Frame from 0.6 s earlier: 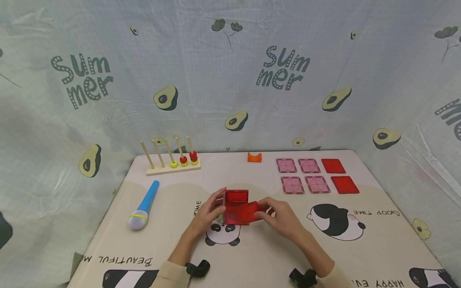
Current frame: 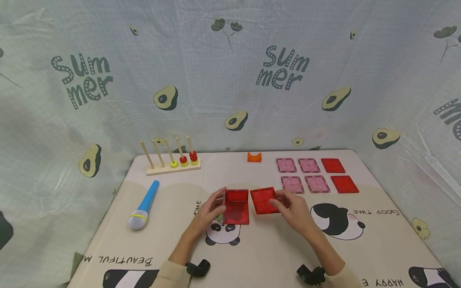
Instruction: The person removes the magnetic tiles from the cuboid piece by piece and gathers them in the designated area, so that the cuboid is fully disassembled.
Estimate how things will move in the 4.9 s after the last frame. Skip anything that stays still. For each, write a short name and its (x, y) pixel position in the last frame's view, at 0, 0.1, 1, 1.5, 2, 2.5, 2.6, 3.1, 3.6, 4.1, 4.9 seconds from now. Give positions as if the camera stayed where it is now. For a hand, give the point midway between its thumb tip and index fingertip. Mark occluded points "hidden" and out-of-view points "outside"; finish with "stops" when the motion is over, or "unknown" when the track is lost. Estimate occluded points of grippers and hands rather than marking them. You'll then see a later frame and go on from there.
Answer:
red square magnetic tile: (264, 201) (268, 200) (294, 201) (299, 206) (299, 210) stops
right hand: (269, 199) (272, 198) (298, 197) (304, 202) (305, 208) (305, 209) (305, 209) (305, 207) (304, 192) (295, 182) (273, 177)

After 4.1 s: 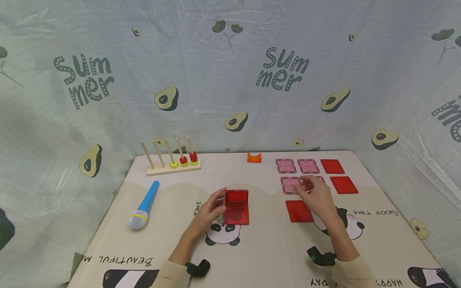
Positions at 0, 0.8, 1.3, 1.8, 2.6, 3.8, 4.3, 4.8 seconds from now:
red square magnetic tile: (237, 196) (237, 196) (237, 196) (237, 196) (237, 196) (239, 194) (243, 188) (246, 186)
right hand: (294, 183) (273, 177) (259, 180) (247, 187) (241, 197) (243, 196) (246, 196) (248, 189)

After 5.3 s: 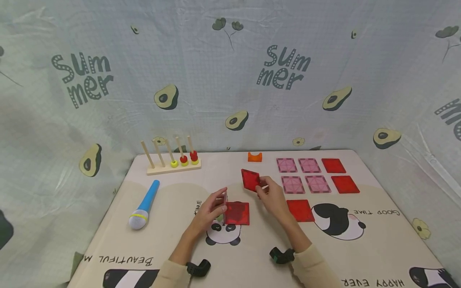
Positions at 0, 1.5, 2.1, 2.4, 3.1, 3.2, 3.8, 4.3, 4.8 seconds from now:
red square magnetic tile: (251, 181) (309, 182) (327, 198) (329, 204) (328, 208) stops
right hand: (254, 183) (318, 182) (338, 197) (338, 203) (335, 210) (335, 211) (337, 208) (329, 189) (311, 176)

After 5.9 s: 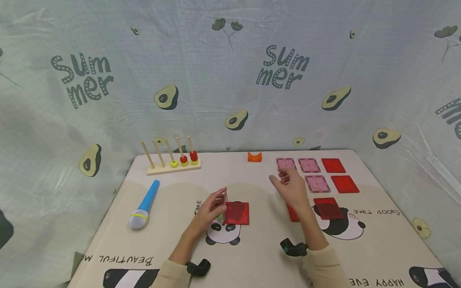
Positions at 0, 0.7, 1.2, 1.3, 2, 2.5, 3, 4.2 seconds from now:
right hand: (271, 175) (252, 186) (242, 198) (241, 200) (237, 213) (236, 213) (237, 213) (243, 207)

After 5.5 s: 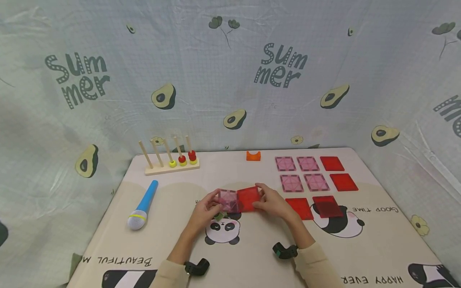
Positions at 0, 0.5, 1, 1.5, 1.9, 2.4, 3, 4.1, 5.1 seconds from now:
red square magnetic tile: (249, 199) (250, 199) (249, 199) (249, 199) (250, 197) (256, 189) (290, 178) (355, 194) (356, 204)
right hand: (251, 194) (251, 194) (251, 194) (251, 194) (252, 192) (259, 186) (295, 176) (363, 193) (365, 204)

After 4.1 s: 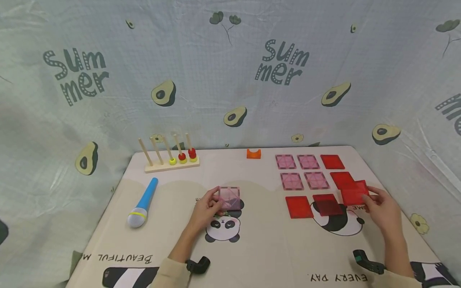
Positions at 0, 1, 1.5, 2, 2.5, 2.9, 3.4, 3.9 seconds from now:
red square magnetic tile: (355, 193) (356, 202) (354, 203) stops
pink square magnetic tile: (229, 198) (232, 200) (256, 210) (282, 222) (300, 238) (309, 241) stops
left hand: (218, 195) (223, 198) (246, 208) (271, 221) (288, 233) (296, 237) (295, 238) (276, 221)
right hand: (363, 192) (365, 203) (363, 204) (363, 205) (363, 205) (363, 205) (363, 204) (357, 186)

